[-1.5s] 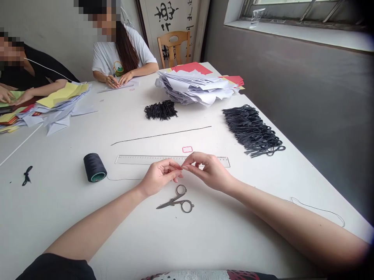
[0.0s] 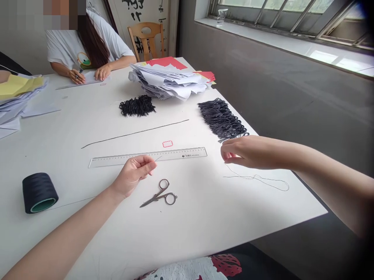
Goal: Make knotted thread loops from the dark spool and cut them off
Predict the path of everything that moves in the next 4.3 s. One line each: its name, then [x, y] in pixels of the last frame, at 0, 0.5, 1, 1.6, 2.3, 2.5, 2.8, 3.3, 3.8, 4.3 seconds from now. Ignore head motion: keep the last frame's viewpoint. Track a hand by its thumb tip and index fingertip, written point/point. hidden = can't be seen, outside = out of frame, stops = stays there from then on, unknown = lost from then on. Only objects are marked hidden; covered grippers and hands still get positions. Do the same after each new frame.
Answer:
thin dark thread: [190, 154] [150, 158] [160, 162] [156, 162] [157, 162] [160, 162] [158, 163] [155, 161] [157, 162] [158, 161]
left hand: [157, 163]/[153, 166] [147, 154]/[145, 159] [153, 162]/[151, 169] [151, 159]/[152, 164] stops
right hand: [225, 164]/[228, 169] [152, 158]/[152, 161] [158, 157]/[160, 159] [151, 160]/[147, 161] [152, 154]/[156, 162] [152, 155]/[156, 163] [153, 156]/[156, 163] [151, 159]/[151, 162] [152, 157]/[156, 163] [153, 158]/[157, 162]

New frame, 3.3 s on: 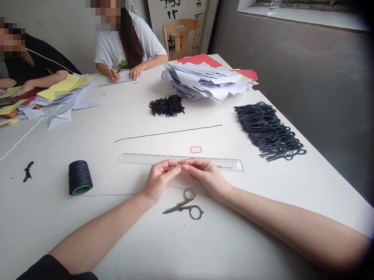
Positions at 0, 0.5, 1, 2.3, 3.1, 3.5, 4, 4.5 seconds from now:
right hand: [183, 166]/[181, 168] [184, 165]/[186, 171] [185, 165]/[187, 169] [183, 167]/[184, 172] [184, 167]/[185, 171] [183, 165]/[185, 171] [184, 165]/[182, 167] [193, 150]/[196, 155]

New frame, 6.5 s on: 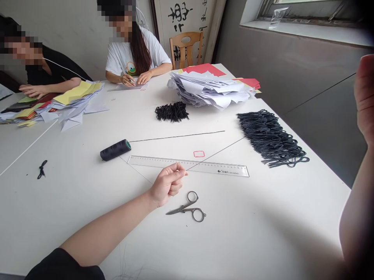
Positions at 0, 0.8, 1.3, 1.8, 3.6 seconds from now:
long black cord: [173, 137] [173, 137] [165, 139] [169, 141] [176, 140]
thin dark thread: [219, 152] [222, 161] [204, 187] [203, 188] [189, 168]
left hand: [186, 171]/[180, 176] [189, 175]/[184, 179] [193, 185]/[192, 191] [195, 189]/[195, 194] unknown

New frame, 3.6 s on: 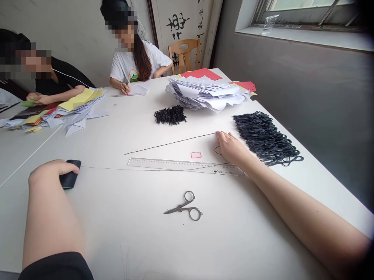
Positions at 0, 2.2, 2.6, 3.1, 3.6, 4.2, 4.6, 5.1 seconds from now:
thin dark thread: [187, 170] [218, 147] [218, 152] [216, 161] [207, 175] [182, 173] [187, 174] [197, 164]

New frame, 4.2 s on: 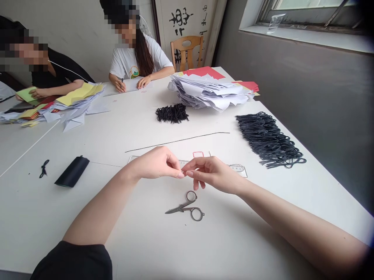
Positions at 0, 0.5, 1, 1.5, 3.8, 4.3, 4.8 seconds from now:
dark thread spool: [72, 172] [72, 172] [72, 172] [72, 172] [74, 157] [78, 158] [85, 158]
thin dark thread: [183, 173] [189, 174] [200, 163] [206, 165] hidden hidden [241, 135]
left hand: [184, 176]/[177, 180] [189, 179]/[190, 179] [201, 161]/[207, 170] [207, 164]/[211, 172] [74, 157]/[62, 160] [82, 160]/[69, 162] [87, 152]/[72, 145]
right hand: [186, 173]/[183, 175] [192, 174]/[193, 179] [205, 165]/[204, 172] [216, 165]/[213, 172] unknown

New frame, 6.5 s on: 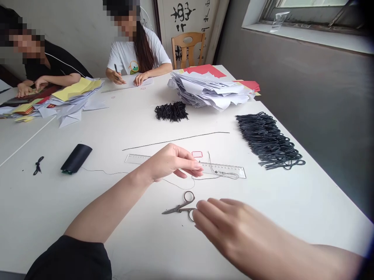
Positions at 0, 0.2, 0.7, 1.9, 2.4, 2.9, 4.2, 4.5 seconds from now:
small metal scissors: [182, 208] [182, 208] [180, 218] [199, 191] [200, 192] [201, 192] [182, 237] [182, 237]
thin dark thread: [200, 176] [197, 177] [195, 178] [192, 179] [192, 179] [192, 179] [183, 171] [183, 171]
left hand: [206, 166]/[201, 173] [200, 165]/[198, 170] [193, 170]/[193, 176] [190, 167]/[191, 172] [189, 166]/[191, 173] [190, 167]/[191, 173] [143, 154]/[143, 160] [140, 157]/[141, 163]
right hand: [213, 220]/[211, 234] [202, 226]/[193, 220] [196, 221]/[185, 213] [196, 199]/[211, 200] [197, 198]/[211, 199] [200, 199]/[211, 200] [216, 151]/[210, 152] [215, 150]/[207, 149]

